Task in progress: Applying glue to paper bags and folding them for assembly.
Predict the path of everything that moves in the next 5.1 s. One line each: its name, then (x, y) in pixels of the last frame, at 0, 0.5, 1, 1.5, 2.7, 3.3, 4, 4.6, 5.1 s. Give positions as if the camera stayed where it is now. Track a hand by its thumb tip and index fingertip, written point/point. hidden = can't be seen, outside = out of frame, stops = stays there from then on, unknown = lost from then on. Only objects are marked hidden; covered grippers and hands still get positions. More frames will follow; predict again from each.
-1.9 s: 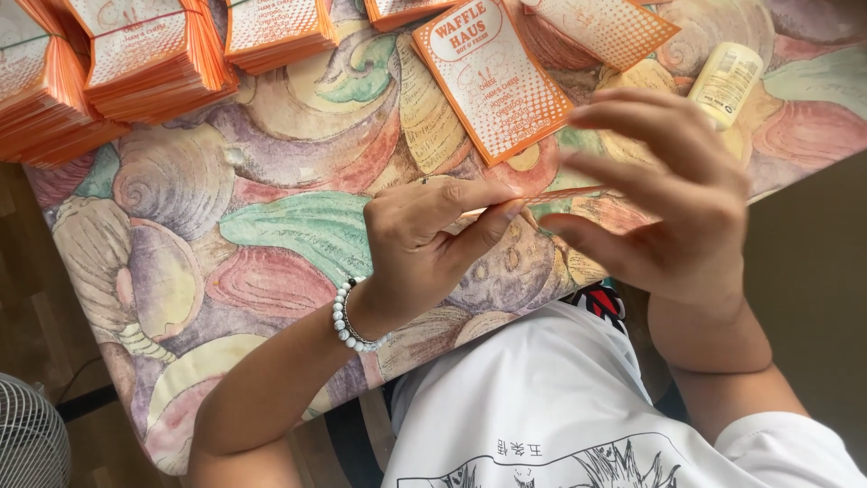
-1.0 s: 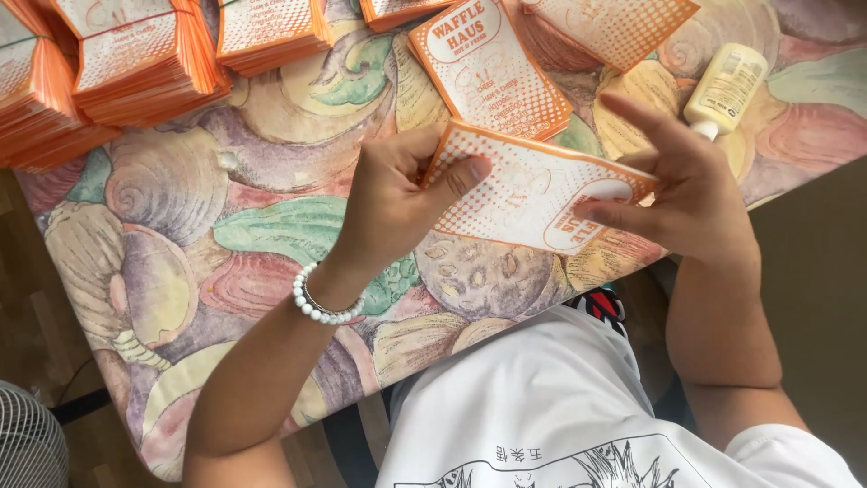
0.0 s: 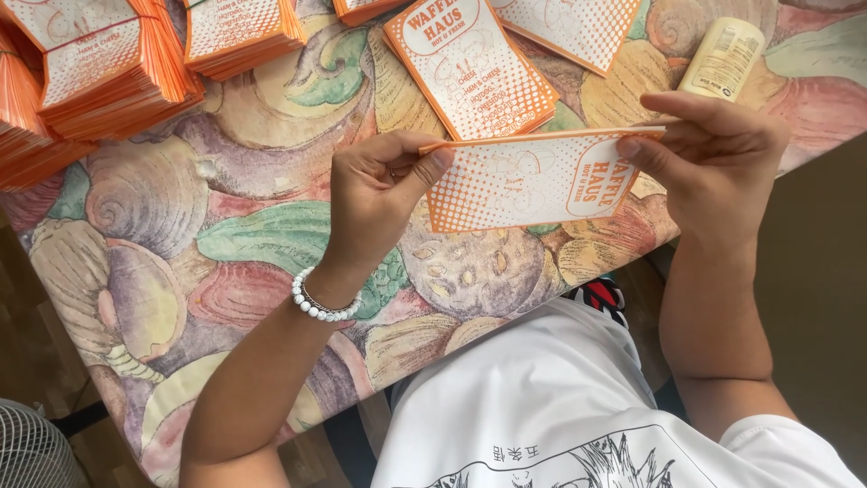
orange and white paper bag: (535, 179) (546, 182) (556, 209) (539, 207) (541, 210) (610, 216) outside (795, 16) (795, 45)
left hand: (449, 155)/(450, 148) (457, 163)/(462, 168) (504, 257)/(505, 201) (499, 279)/(500, 209) (476, 279)/(488, 230) (525, 357)/(546, 303) (495, 358)/(536, 287) (499, 298)/(553, 264) (538, 323)/(542, 236)
right hand: (621, 145)/(652, 94) (617, 138)/(639, 102) (578, 146)/(578, 135) (530, 198)/(523, 172) (639, 158)/(638, 148) (617, 252)/(639, 227) outside unknown

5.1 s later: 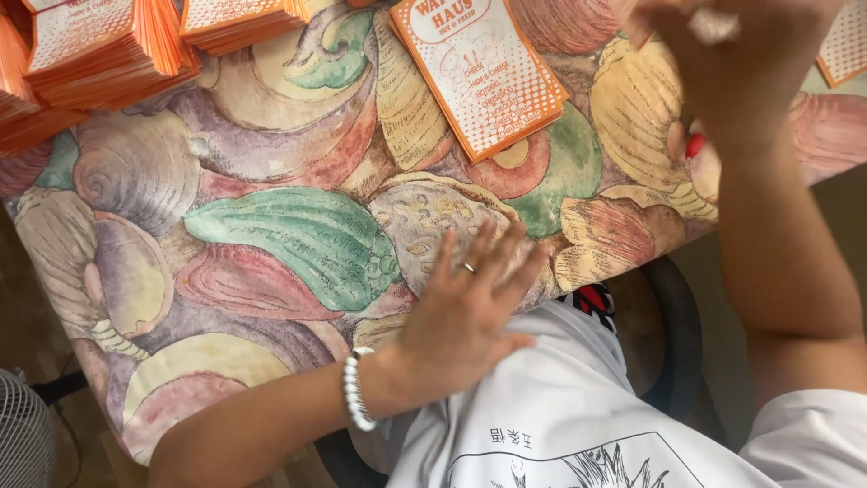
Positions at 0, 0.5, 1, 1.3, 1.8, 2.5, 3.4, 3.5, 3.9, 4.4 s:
orange and white paper bag: (478, 70) (515, 114) (557, 111) (554, 114) (554, 120) (552, 121) (552, 126) stops
glue bottle with red tip: (696, 141) (696, 141) (744, 69) (787, 69) (718, 119) (611, 196) (587, 208) (618, 198) (595, 210) (647, 191)
left hand: (530, 326)/(541, 240) (505, 179)/(516, 138) (502, 192)/(515, 164) (502, 202)/(528, 166) (503, 203)/(525, 151) (508, 211)/(524, 149) stops
right hand: (615, 38)/(650, 51) (568, 148)/(596, 139) (738, 69)/(849, 28) (783, 59)/(789, 68) unknown

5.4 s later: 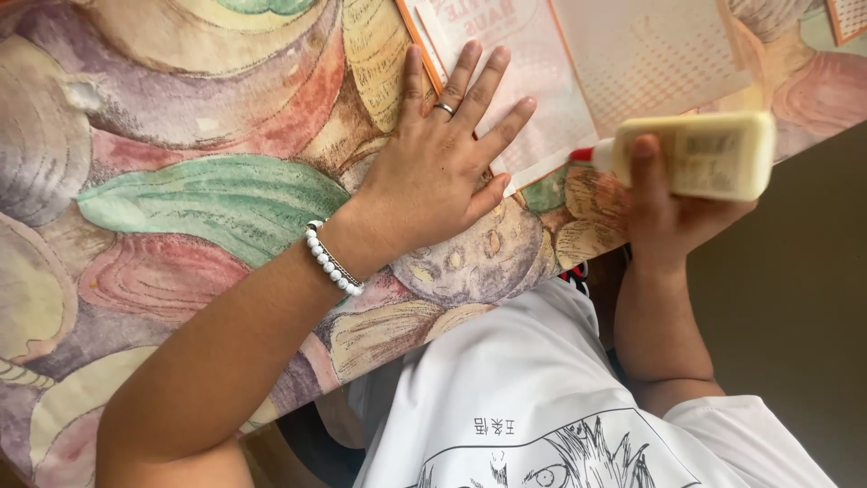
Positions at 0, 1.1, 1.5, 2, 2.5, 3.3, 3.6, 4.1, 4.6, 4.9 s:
orange and white paper bag: (572, 68) (579, 73) (580, 79) (579, 81) (539, 98) (545, 104) stops
glue bottle with red tip: (687, 156) (734, 198) (724, 192) (778, 162) outside (656, 250) (635, 249) (644, 238) (731, 196) (711, 191)
left hand: (514, 178)/(536, 99) (522, 178)/(540, 115) (519, 179)/(540, 115) (530, 165)/(542, 122) (525, 168)/(563, 144) (537, 220)/(563, 155) (528, 222)/(558, 156) stops
right hand: (650, 136)/(704, 140) (637, 149)/(658, 155) (633, 146)/(667, 140) (710, 120)/(733, 133) (863, 143)/(844, 146) (591, 211)/(616, 206) (591, 214)/(626, 212) (608, 203)/(652, 196) (688, 165)/(746, 171) (673, 168)/(741, 169)

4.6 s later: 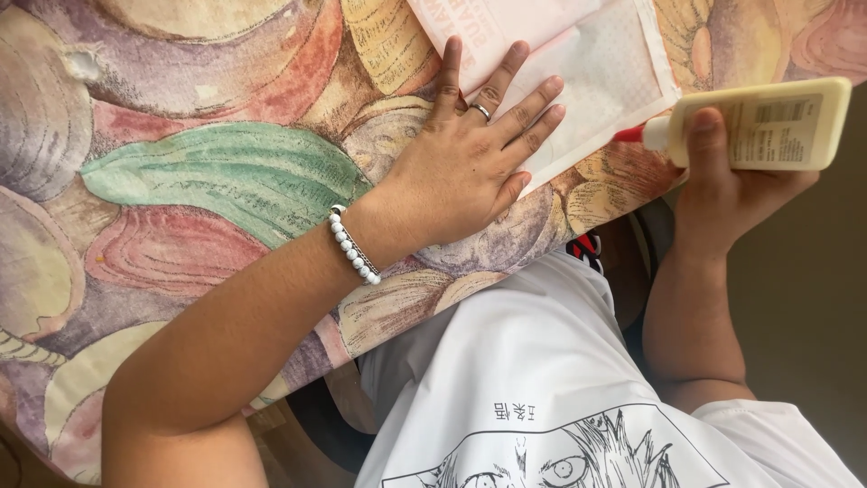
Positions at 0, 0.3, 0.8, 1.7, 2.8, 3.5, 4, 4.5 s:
orange and white paper bag: (545, 57) (545, 56) (543, 54) (544, 49) (563, 76) (566, 220) (645, 210) (678, 127)
glue bottle with red tip: (752, 126) (729, 124) (772, 102) (799, 87) outside stops
left hand: (534, 178)/(567, 107) (535, 178)/(566, 108) (533, 179)/(566, 108) (534, 179)/(565, 109) (520, 179)/(547, 173) (529, 141)/(541, 165) (593, 188)/(600, 176) (582, 169)/(586, 116)
right hand: (703, 111)/(765, 114) (687, 116)/(760, 112) (735, 89)/(800, 96) (785, 69)/(808, 85) (606, 42)/outside (677, 196)/(620, 162) (776, 195)/(767, 122) (701, 118)/outside

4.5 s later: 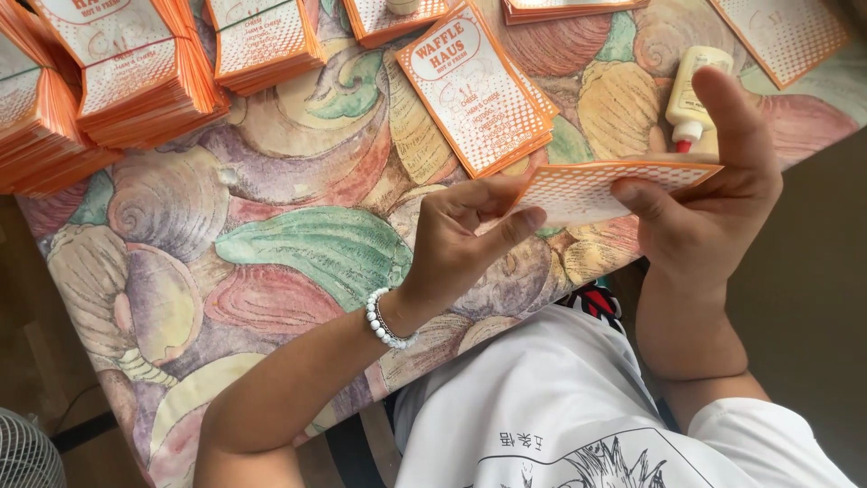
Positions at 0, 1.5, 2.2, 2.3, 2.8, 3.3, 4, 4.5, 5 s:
orange and white paper bag: (603, 190) (564, 201) (564, 201) (556, 187) (553, 200) (554, 183) (560, 197) (571, 215) (568, 207)
left hand: (539, 217)/(541, 186) (516, 178)/(514, 171) (527, 188)/(527, 180) (503, 163)/(499, 155) (499, 162)/(498, 138) (496, 156)/(496, 152) (492, 157)/(494, 171) (494, 203)/(476, 199) (536, 269)/(539, 210)
right hand: (623, 184)/(715, 81) (605, 174)/(628, 156) (601, 171)/(606, 173) (629, 179)/(641, 136) (607, 212)/(635, 128) (626, 172)/(694, 95) (639, 166)/(704, 78) (612, 160)/(615, 120) (563, 215)/(549, 191)

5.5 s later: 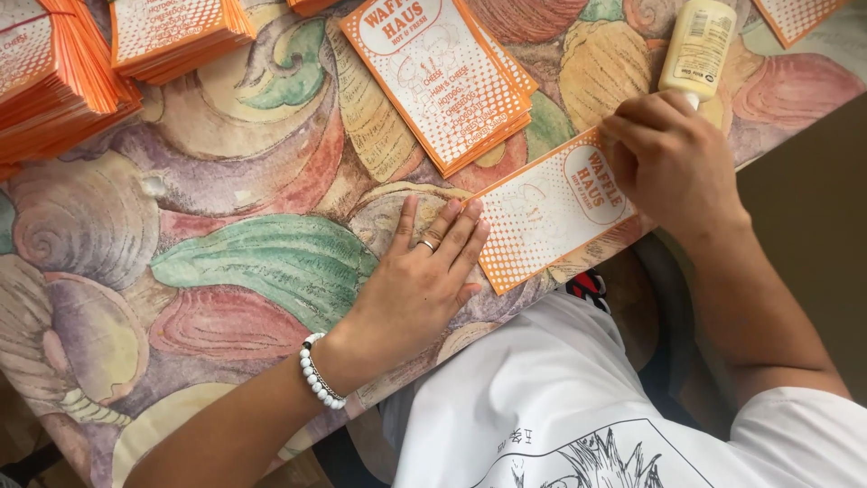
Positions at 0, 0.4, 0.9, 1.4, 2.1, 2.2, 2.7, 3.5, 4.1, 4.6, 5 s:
orange and white paper bag: (433, 79) (433, 79) (433, 79) (433, 79) (433, 79) (433, 79) (446, 88) (471, 134) (513, 172) stops
glue bottle with red tip: (696, 54) (696, 54) (696, 54) (696, 54) (696, 54) (696, 54) (696, 54) (696, 54) (699, 54) (673, 56) (738, 69)
left hand: (485, 286)/(489, 224) (481, 285)/(489, 221) (484, 323)/(483, 251) (519, 372)/(530, 301) (455, 231)/(454, 188) (446, 206)/(448, 166) (455, 181)/(457, 157) (474, 156)/(470, 147) (483, 267)/(465, 247) (488, 258)/(517, 229) (492, 266)/(526, 223)
right hand: (605, 135)/(598, 141) (509, 222)/(496, 200) (607, 159)/(601, 143) (575, 281)/(636, 217) outside outside (523, 111)/(526, 71) (505, 207)/(526, 202) (667, 89)/(714, 91) (677, 52)/(704, 83) (722, 78)/(695, 86)

